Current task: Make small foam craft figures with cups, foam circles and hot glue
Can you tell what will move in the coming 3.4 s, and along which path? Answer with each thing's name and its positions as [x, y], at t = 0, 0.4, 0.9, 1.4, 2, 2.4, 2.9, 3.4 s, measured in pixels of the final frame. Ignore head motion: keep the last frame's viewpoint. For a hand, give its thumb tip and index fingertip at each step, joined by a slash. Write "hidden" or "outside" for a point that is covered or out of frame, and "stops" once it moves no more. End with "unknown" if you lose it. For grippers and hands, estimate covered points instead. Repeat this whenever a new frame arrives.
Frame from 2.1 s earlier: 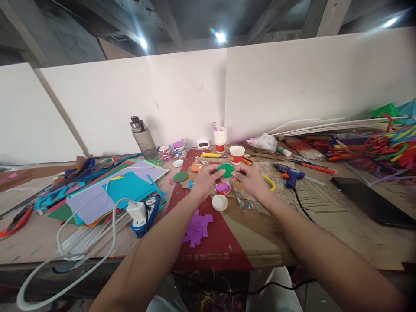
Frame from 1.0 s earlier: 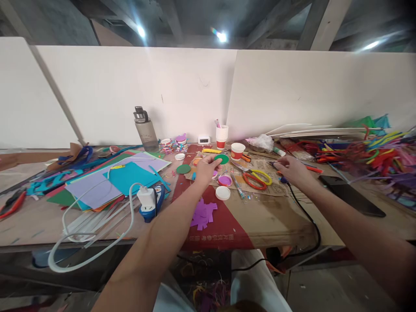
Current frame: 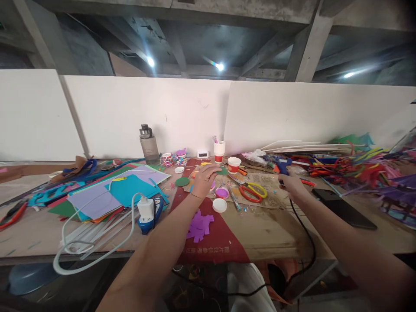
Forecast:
blue hot glue gun: [280, 164] [250, 164] [251, 167] [253, 167] [250, 169] [247, 171] stops
right hand: [271, 172]/[277, 173] [243, 173]/[245, 171] [244, 177]/[244, 178] [245, 175]/[247, 177] [243, 178]/[241, 178] stops

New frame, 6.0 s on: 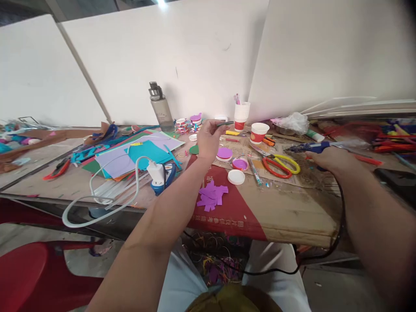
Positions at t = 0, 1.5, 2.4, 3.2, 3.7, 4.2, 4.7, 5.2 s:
green foam circle: [223, 125] [222, 119] [221, 125] [223, 126] [223, 126] [223, 124] [224, 126] [236, 132]
purple foam strip: hidden hidden [237, 147] [233, 165] hidden hidden hidden [219, 177]
purple foam strip: hidden hidden hidden hidden hidden hidden [222, 180] [262, 128]
left hand: [226, 125]/[222, 124] [221, 121]/[219, 120] [222, 126]/[218, 126] [224, 126]/[220, 127] [224, 126]/[220, 127] [225, 124]/[220, 126] [223, 126]/[220, 127] [232, 135]/[231, 130]

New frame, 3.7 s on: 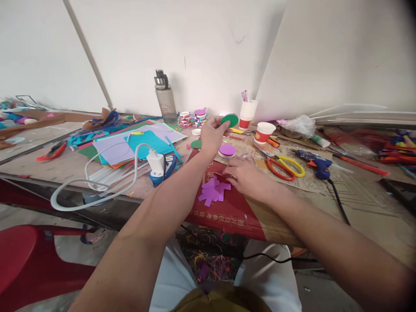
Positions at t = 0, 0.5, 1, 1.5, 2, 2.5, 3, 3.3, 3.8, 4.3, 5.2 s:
green foam circle: [229, 120] [229, 119] [231, 121] [242, 128] [246, 132] [245, 132] [248, 136] [250, 141] [250, 143] stops
purple foam strip: hidden hidden [224, 176] [272, 124] [260, 127] [256, 128] [261, 127] [264, 127] [263, 129] [263, 127] [260, 131]
left hand: [230, 121]/[226, 121] [231, 118]/[226, 121] [229, 121]/[226, 122] [238, 130]/[238, 125] [242, 136]/[243, 131] [244, 137]/[242, 132] [251, 137]/[245, 134] [256, 140]/[249, 138] [255, 141]/[253, 140] [254, 141]/[253, 140] [257, 144]/[252, 142]
right hand: [228, 177]/[224, 178] [211, 187]/[209, 186] [215, 173]/[212, 179] [268, 127]/[268, 126] [262, 132]/[258, 133] [260, 133]/[256, 134] [261, 131]/[256, 129] [264, 126]/[258, 131] [261, 128]/[259, 137] [258, 131]/[256, 137] [253, 138]/[256, 144]

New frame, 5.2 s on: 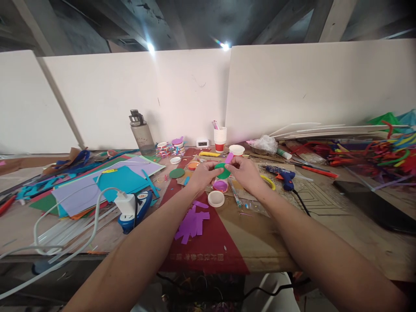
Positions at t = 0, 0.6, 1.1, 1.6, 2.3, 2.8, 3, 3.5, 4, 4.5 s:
green foam circle: [222, 171] [223, 171] [227, 170] [227, 178] [224, 174] [226, 171] stops
purple foam strip: [229, 158] [228, 157] [230, 157] [223, 165] [224, 161] [225, 157] [225, 156] [225, 156] stops
shallow cup base with purple foam inside: [220, 185] [220, 185] [220, 185] [218, 179] [215, 171] hidden hidden hidden hidden hidden
left hand: [229, 170]/[226, 167] [230, 169]/[224, 169] [217, 162]/[216, 172] [214, 182]/[211, 187] [213, 171]/[215, 169] [223, 165]/[225, 162] [224, 163]/[224, 162] [224, 161]/[226, 164] [229, 168]/[227, 163] [229, 169]/[226, 166]
right hand: [225, 165]/[229, 169] [225, 166]/[227, 168] [228, 167]/[230, 167] [227, 175]/[227, 176] [224, 169]/[224, 171] [226, 166]/[227, 167] [225, 166]/[225, 168] [228, 166]/[227, 165] [227, 166]/[230, 164] [224, 165]/[228, 163]

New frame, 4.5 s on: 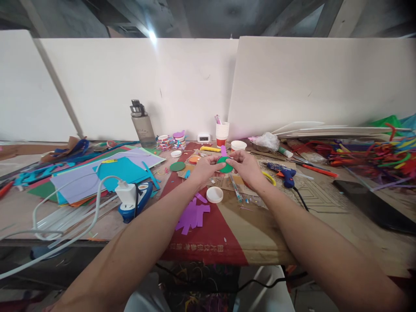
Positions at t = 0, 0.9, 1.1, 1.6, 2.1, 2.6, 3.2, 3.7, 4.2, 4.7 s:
green foam circle: [225, 165] [208, 153] [208, 152] [207, 151] [209, 152] [207, 152] [216, 154] [201, 152] [181, 145] [187, 142]
purple foam strip: [201, 198] [201, 198] [201, 198] [201, 198] [209, 180] [218, 160] [230, 159] [244, 148] [221, 171] [202, 189]
purple foam strip: [224, 151] [202, 143] [201, 141] [201, 140] [203, 139] [201, 140] [212, 141] [193, 143] [169, 138] [176, 134]
left hand: [231, 163]/[228, 160] [209, 152]/[206, 151] [209, 151]/[206, 150] [210, 149]/[207, 149] [213, 151]/[207, 149] [211, 150]/[205, 149] [220, 154]/[215, 151] [202, 151]/[198, 150] [182, 143]/[177, 142] [188, 138]/[184, 140]
right hand: [226, 159]/[230, 158] [207, 187]/[205, 188] [203, 198]/[201, 195] [202, 199]/[201, 196] [203, 198]/[201, 193] [218, 166]/[218, 167] [218, 161]/[228, 167] [231, 149]/[234, 154] [351, 112]/[346, 123] [206, 188]/[203, 193]

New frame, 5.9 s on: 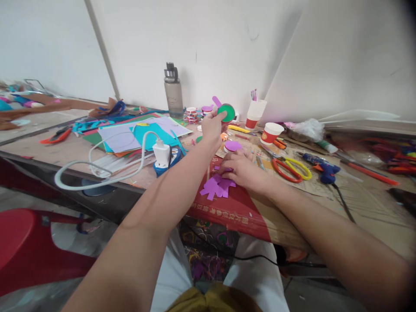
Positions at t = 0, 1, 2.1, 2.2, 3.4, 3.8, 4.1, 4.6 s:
green foam circle: [226, 114] [249, 130] [247, 130] [247, 130] [242, 130] stops
blue hot glue gun: [325, 169] [325, 169] [325, 169] [325, 169] [325, 169] [320, 163] [327, 156] [346, 136]
purple foam strip: [216, 101] [244, 115] [243, 116] [243, 116] [239, 118] stops
purple foam strip: [224, 172] [257, 134] [253, 136] [254, 136] [247, 158] stops
left hand: [227, 111]/[224, 111] [252, 127]/[245, 127] [252, 128]/[245, 127] [253, 130]/[246, 127] [244, 131]/[239, 127] stops
right hand: [222, 174]/[219, 177] [255, 138]/[259, 137] [254, 138]/[257, 146] [253, 138]/[256, 146] [273, 140]/[273, 141] [313, 168]/[321, 175] unknown

